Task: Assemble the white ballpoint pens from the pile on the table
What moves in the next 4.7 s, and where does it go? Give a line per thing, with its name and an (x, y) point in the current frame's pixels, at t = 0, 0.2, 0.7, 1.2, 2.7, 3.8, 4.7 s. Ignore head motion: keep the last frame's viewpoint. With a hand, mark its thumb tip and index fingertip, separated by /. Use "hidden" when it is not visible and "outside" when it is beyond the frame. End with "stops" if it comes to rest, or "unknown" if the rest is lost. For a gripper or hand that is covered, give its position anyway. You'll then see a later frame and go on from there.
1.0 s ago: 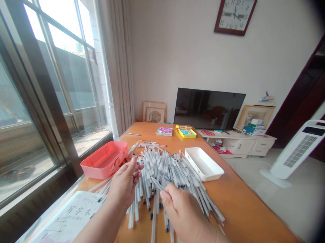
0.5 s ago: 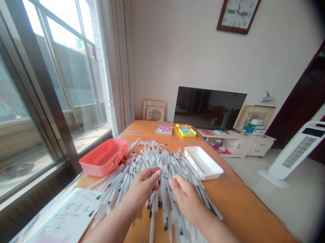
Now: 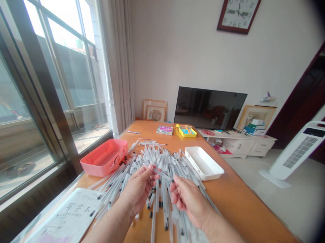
left hand: (154, 168)/(155, 167) (154, 168)/(155, 168) (153, 168)/(153, 169) (152, 167)/(152, 169) (153, 167)/(154, 164) (159, 176)/(155, 170) (168, 192)/(172, 191)
right hand: (176, 175)/(171, 190) (174, 177)/(172, 191) (169, 181)/(171, 188) (173, 178)/(170, 190) (171, 182)/(169, 189) (185, 181)/(185, 184) (182, 181)/(187, 183)

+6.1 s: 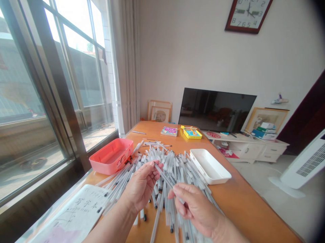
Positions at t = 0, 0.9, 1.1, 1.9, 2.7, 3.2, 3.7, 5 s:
left hand: (154, 163)/(158, 162) (155, 164)/(156, 163) (155, 164)/(156, 163) (157, 166)/(160, 166) (158, 167)/(154, 177) (159, 169)/(159, 168) (155, 166)/(152, 178) (157, 167)/(154, 176)
right hand: (177, 186)/(171, 198) (172, 189)/(173, 201) (173, 189)/(173, 196) (177, 185)/(176, 196) (175, 188)/(179, 197) stops

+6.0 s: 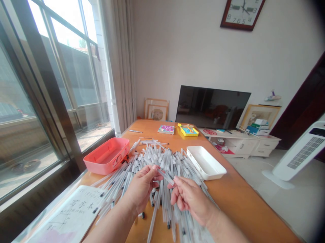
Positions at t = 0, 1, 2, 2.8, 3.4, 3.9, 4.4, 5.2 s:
translucent white pen barrel: (166, 176) (169, 184) (167, 180) (175, 177) (182, 163) hidden hidden (182, 164)
thin pen ink refill: hidden hidden hidden (162, 187) (167, 177) hidden hidden hidden
left hand: (157, 166)/(160, 169) (148, 160)/(148, 166) (161, 166)/(162, 168) (159, 174)/(160, 169) (158, 186)/(164, 185) (158, 182)/(161, 183) (162, 189)/(168, 188) (163, 186)/(168, 184)
right hand: (177, 177)/(169, 188) (169, 189)/(173, 198) (169, 188)/(168, 185) (189, 166)/(187, 169) (207, 162)/(204, 163) (196, 168)/(196, 167) unknown

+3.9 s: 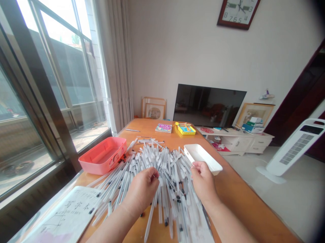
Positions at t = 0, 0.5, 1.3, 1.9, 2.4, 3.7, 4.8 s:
translucent white pen with black tip: hidden hidden hidden (172, 176) (173, 177) (153, 174) (160, 176)
left hand: (155, 181)/(158, 182) (159, 187)/(165, 186) (160, 184)/(165, 182) (172, 181)/(172, 187) (174, 181)/(174, 192) (150, 164)/(151, 162) (157, 165)/(157, 171)

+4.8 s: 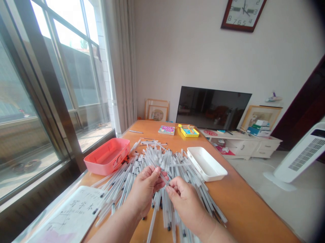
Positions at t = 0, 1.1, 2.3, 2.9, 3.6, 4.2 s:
left hand: (161, 167)/(161, 173) (162, 168)/(161, 174) (161, 168)/(158, 175) (150, 168)/(145, 167) (149, 193)/(154, 184) (154, 195)/(159, 187)
right hand: (168, 186)/(171, 193) (168, 188)/(171, 193) (172, 190)/(172, 196) (184, 196)/(181, 200) (200, 175)/(197, 177) (192, 186)/(195, 190)

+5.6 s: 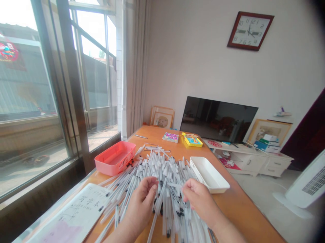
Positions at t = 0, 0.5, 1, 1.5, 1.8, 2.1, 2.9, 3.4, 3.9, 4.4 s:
translucent white ballpoint pen: (177, 186) (158, 192) (156, 193) (154, 192) (156, 192) (158, 193) (159, 194) (167, 187) (168, 195) (168, 197)
right hand: (184, 186)/(186, 194) (172, 204)/(171, 213) (166, 206)/(169, 219) (167, 206)/(166, 219) (169, 205)/(173, 212) (165, 205)/(168, 213) (168, 201)/(167, 205) (178, 188)/(174, 190) (176, 189)/(183, 204) (177, 195)/(178, 205)

